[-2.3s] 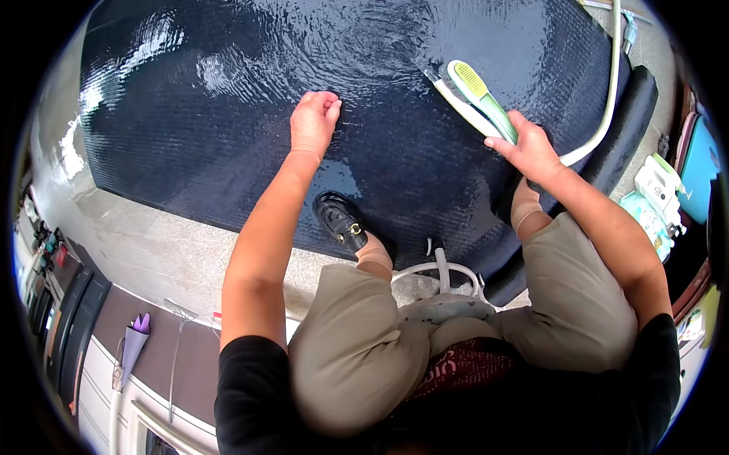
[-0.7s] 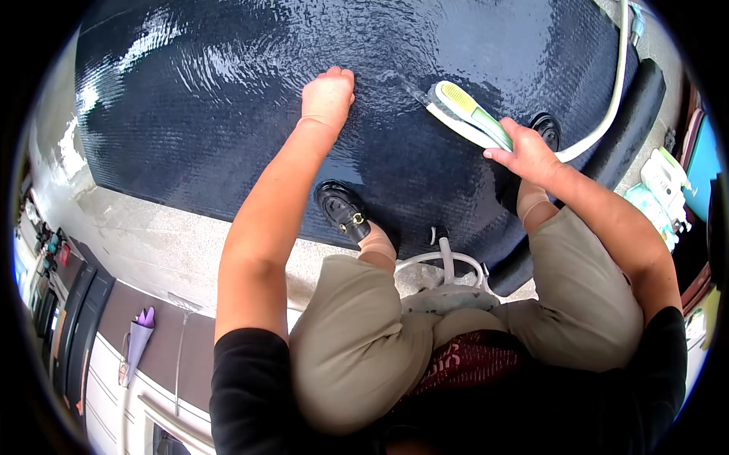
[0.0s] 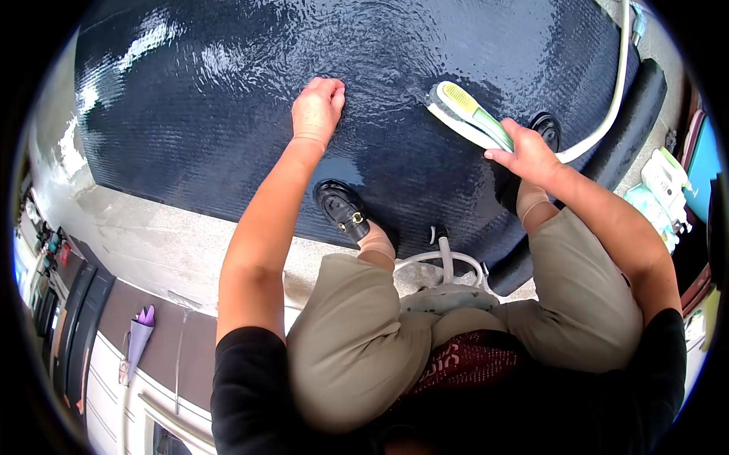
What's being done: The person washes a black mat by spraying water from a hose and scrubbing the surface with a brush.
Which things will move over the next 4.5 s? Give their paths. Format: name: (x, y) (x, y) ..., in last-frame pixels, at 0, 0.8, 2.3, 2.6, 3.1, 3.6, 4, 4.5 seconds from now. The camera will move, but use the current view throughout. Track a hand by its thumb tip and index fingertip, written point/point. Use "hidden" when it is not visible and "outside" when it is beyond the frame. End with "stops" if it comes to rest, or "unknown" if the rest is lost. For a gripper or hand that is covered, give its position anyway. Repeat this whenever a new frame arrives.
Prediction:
green and white scrub brush: (474, 114) (475, 118) (473, 118) (474, 121) (471, 117) (467, 124) (471, 89) (363, 71)
white water hose: (589, 142) (588, 145) (588, 143) (589, 145) (590, 144) (597, 156) (588, 137) (569, 91)
left hand: (342, 90)/(339, 87) (327, 92)/(323, 89) (345, 89)/(340, 87) (348, 89)/(339, 84) (331, 95)/(333, 108) (401, 105)/(436, 100) (429, 119)/(456, 124) (417, 119)/(438, 125)
right hand: (491, 155)/(503, 138) (492, 156)/(504, 140) (488, 157)/(502, 140) (489, 158)/(502, 141) (488, 157)/(499, 139) (484, 170)/(498, 147) (475, 129)/(493, 113) (384, 83)/(369, 52)

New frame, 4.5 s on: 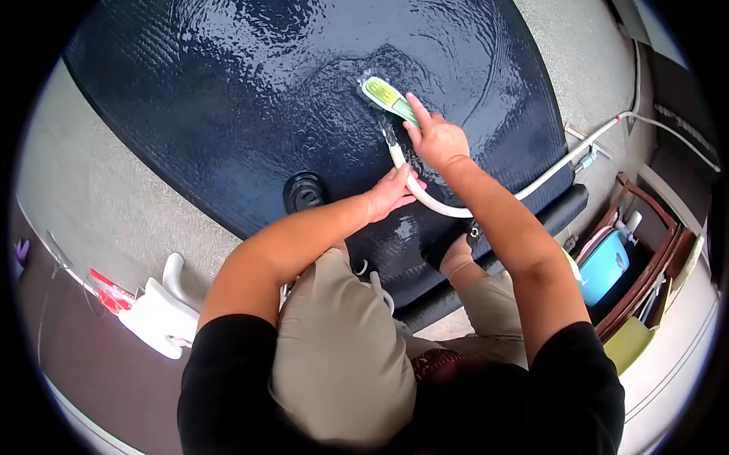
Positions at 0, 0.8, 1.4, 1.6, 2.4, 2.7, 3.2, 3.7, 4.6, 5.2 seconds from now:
green and white scrub brush: (396, 105) (360, 103) (395, 109) (365, 52) (311, 77) (298, 81) (321, 98) (319, 97) (280, 65) (271, 93)
white water hose: (529, 190) (482, 174) (487, 162) (503, 158) (479, 162) (478, 162) (476, 165) (473, 163) (461, 144) (442, 144)
left hand: (406, 164)/(417, 176) (365, 130)/(379, 137) (362, 118)/(372, 128) (366, 119)/(373, 129) (346, 139)/(361, 144) (345, 142)/(360, 149) (348, 153)/(362, 157) (347, 150)/(360, 156) (323, 114)/(337, 123) (323, 122)/(329, 122)
right hand: (407, 124)/(411, 95) (354, 109)/(364, 82) (401, 134)/(411, 108) (382, 89)/(394, 67) (326, 105)/(328, 76) (303, 91)/(299, 64) (341, 130)/(326, 101) (336, 131)/(325, 99) (299, 94)/(297, 67) (295, 126)/(290, 101)

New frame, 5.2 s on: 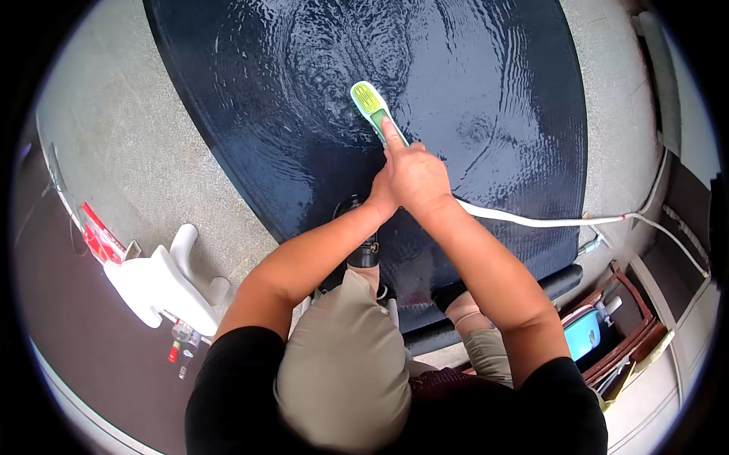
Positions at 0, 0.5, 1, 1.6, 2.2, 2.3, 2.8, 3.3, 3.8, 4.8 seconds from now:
green and white scrub brush: (376, 114) (372, 118) (344, 94) (381, 78) (407, 69) (390, 17) (445, 122) (448, 94) (466, 80) (493, 198)
white water hose: (501, 216) (494, 213) (494, 201) (520, 211) (542, 219) (562, 215) (534, 240) (546, 234) (553, 249) (532, 260)
left hand: (407, 159)/(407, 158) (408, 162)/(395, 152) (389, 147)/(379, 141) (397, 139)/(400, 148) (408, 158)/(411, 166) (413, 160)/(416, 169) (430, 201)/(426, 206) (439, 180)/(433, 188) (452, 217)/(443, 221) (454, 203)/(445, 207)
right hand: (390, 157)/(390, 129) (384, 156)/(383, 123) (354, 121)/(349, 91) (392, 117)/(390, 87) (417, 106)/(416, 74) (398, 45)/(399, 24) (452, 162)/(455, 132) (454, 134)/(456, 103) (465, 112)/(470, 90) (491, 229)/(498, 207)

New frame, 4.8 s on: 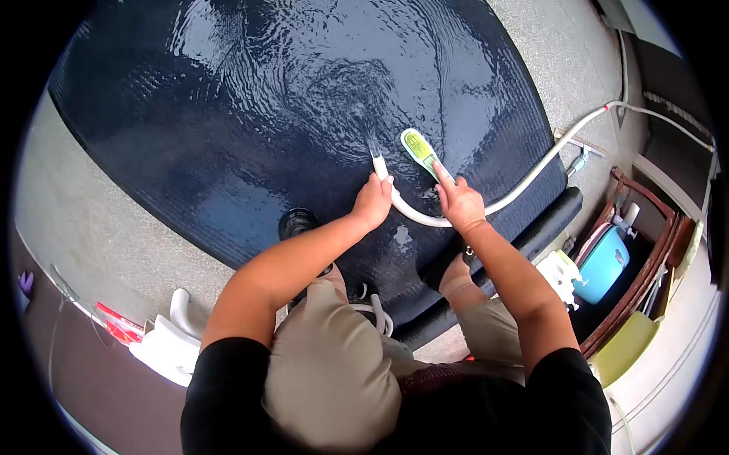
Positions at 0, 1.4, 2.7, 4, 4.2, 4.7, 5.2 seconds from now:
green and white scrub brush: (426, 157) (417, 109) (409, 33) (380, 52) (411, 97) (382, 72) (339, 42)
white water hose: (501, 205) (523, 213) (478, 219) (452, 199) (453, 203) (447, 197) (504, 171)
left hand: (389, 179)/(385, 186) (430, 205)/(426, 212) (408, 155)/(403, 167) (380, 143)/(376, 152) (372, 159)/(369, 166) (369, 148)/(365, 155) (353, 122)/(351, 136)
right hand: (439, 189)/(435, 164) (428, 141)/(428, 115) (420, 59)/(416, 38) (394, 85)/(391, 59) (424, 132)/(420, 102) (394, 110)/(392, 78) (347, 75)/(349, 50)

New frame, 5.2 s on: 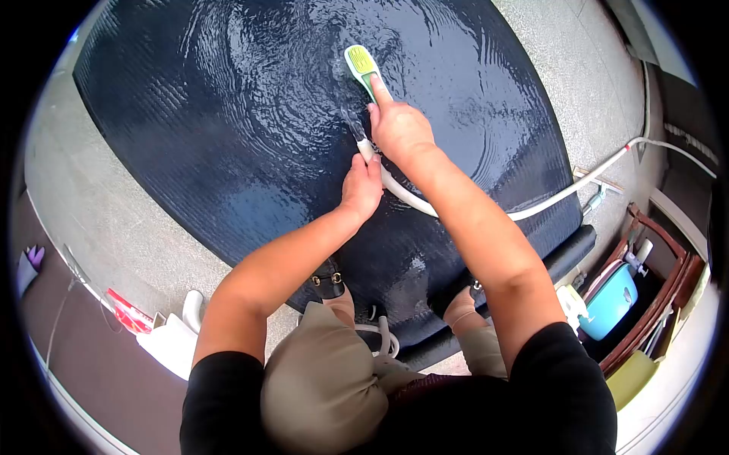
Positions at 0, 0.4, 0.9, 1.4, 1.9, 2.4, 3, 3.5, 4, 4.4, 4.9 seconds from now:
green and white scrub brush: (368, 75) (332, 14) (577, 219) (535, 304) (530, 316) (512, 224) (523, 206) (512, 163) (495, 131) (497, 141) (508, 143)
white water hose: (518, 215) (446, 211) (507, 235) (550, 285) (511, 260) (474, 280) (496, 273) (501, 245) stops
left hand: (377, 155)/(374, 167) (370, 152)/(367, 162) (403, 143)/(402, 152) (515, 203)/(484, 192) (431, 193)/(422, 195) (444, 207)/(435, 218) (451, 186)/(442, 196) (439, 135)/(437, 152) (450, 148)/(435, 160) (456, 149)/(440, 157) (458, 146)/(440, 157)
right hand: (374, 111)/(378, 84) (344, 44)/(342, 23) (576, 256)/(586, 229) (510, 332)/(525, 320) (518, 330)/(533, 320) (511, 250)/(515, 230) (528, 230)/(529, 213) (521, 191)/(518, 170) (502, 162)/(499, 140) (502, 170)/(500, 148) (512, 172)/(511, 150)

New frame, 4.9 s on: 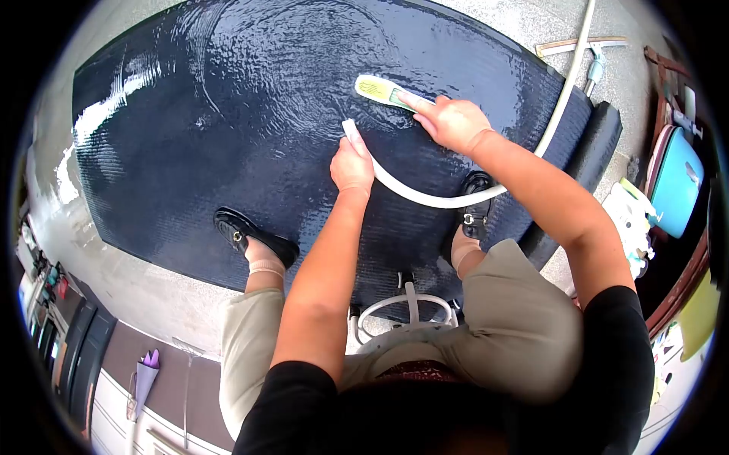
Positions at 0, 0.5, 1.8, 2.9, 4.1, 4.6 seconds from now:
green and white scrub brush: (391, 94) (418, 100) (444, 71) (495, 61) (504, 65) (423, 77)
white water hose: (474, 199) (481, 200) (491, 195) (500, 184) (504, 183) (454, 180)
left hand: (354, 132)/(354, 148) (365, 129)/(361, 145) (386, 112)/(377, 122) (387, 95)/(381, 110) (386, 95)/(379, 111) (295, 104)/(308, 123)
right hand: (421, 119)/(400, 99) (450, 124)/(426, 108) (468, 98)/(454, 74) (514, 86)/(504, 63) (520, 92)/(512, 66) (441, 106)/(428, 80)

